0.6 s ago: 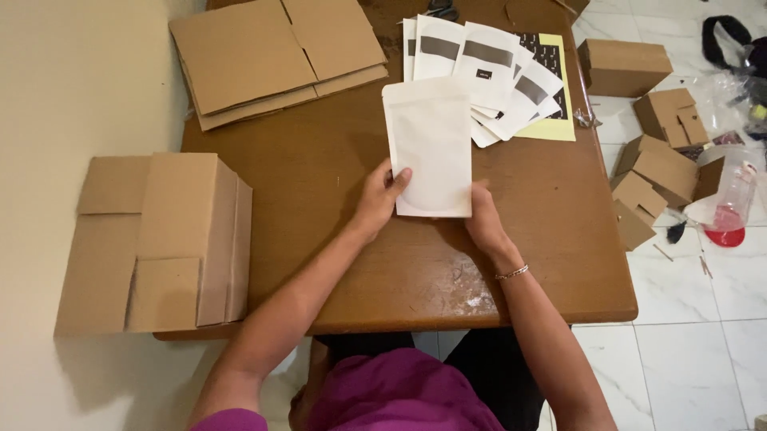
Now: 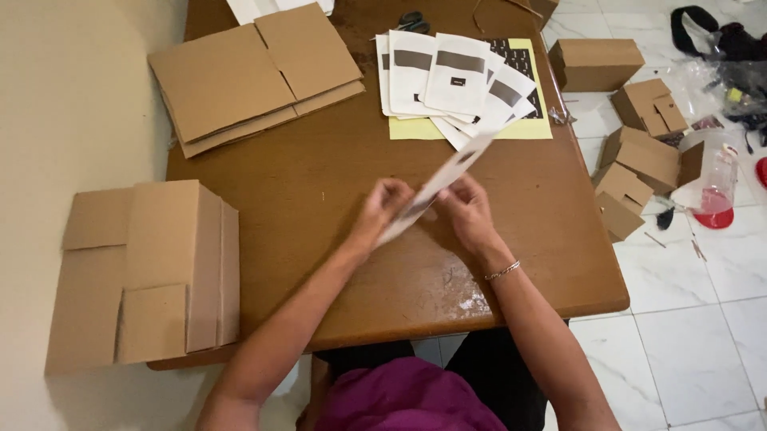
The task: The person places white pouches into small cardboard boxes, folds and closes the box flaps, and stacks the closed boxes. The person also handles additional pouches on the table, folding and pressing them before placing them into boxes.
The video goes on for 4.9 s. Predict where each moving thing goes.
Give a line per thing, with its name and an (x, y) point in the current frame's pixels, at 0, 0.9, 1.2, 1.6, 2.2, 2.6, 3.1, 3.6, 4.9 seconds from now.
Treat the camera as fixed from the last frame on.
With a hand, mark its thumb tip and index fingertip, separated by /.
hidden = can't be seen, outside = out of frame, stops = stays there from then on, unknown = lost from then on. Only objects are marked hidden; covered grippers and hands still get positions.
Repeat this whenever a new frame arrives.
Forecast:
white pouch with dark window and black label: (436, 187) (421, 144) (424, 152) (426, 152) (425, 149) (417, 162) (418, 174) (420, 176) (414, 199)
left hand: (410, 197)/(409, 189) (403, 191)/(398, 186) (405, 193)/(402, 198) (406, 188)/(401, 197) (413, 195)/(404, 199) (409, 195)/(400, 187) (398, 186)/(396, 206) (425, 205)/(413, 210) (405, 182)/(397, 205)
right hand: (425, 192)/(433, 184) (427, 193)/(432, 198) (424, 195)/(437, 211) (414, 195)/(425, 211) (415, 193)/(426, 203) (414, 200)/(425, 202) (424, 189)/(427, 200) (434, 178)/(434, 182) (437, 185)/(432, 209)

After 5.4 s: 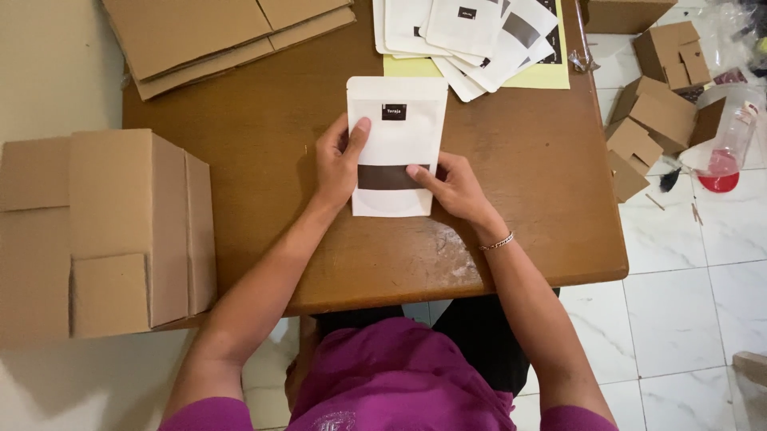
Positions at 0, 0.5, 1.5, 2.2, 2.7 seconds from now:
white pouch with dark window and black label: (394, 148) (397, 114) (403, 94) (423, 85) (479, 51)
left hand: (364, 124)/(373, 131) (393, 136)/(386, 132) (406, 157)/(399, 143) (407, 151)/(398, 139) (412, 167)/(412, 148)
right hand: (403, 164)/(413, 173) (404, 161)/(418, 166) (414, 161)/(418, 173) (425, 151)/(429, 169) (477, 126)/(458, 136)

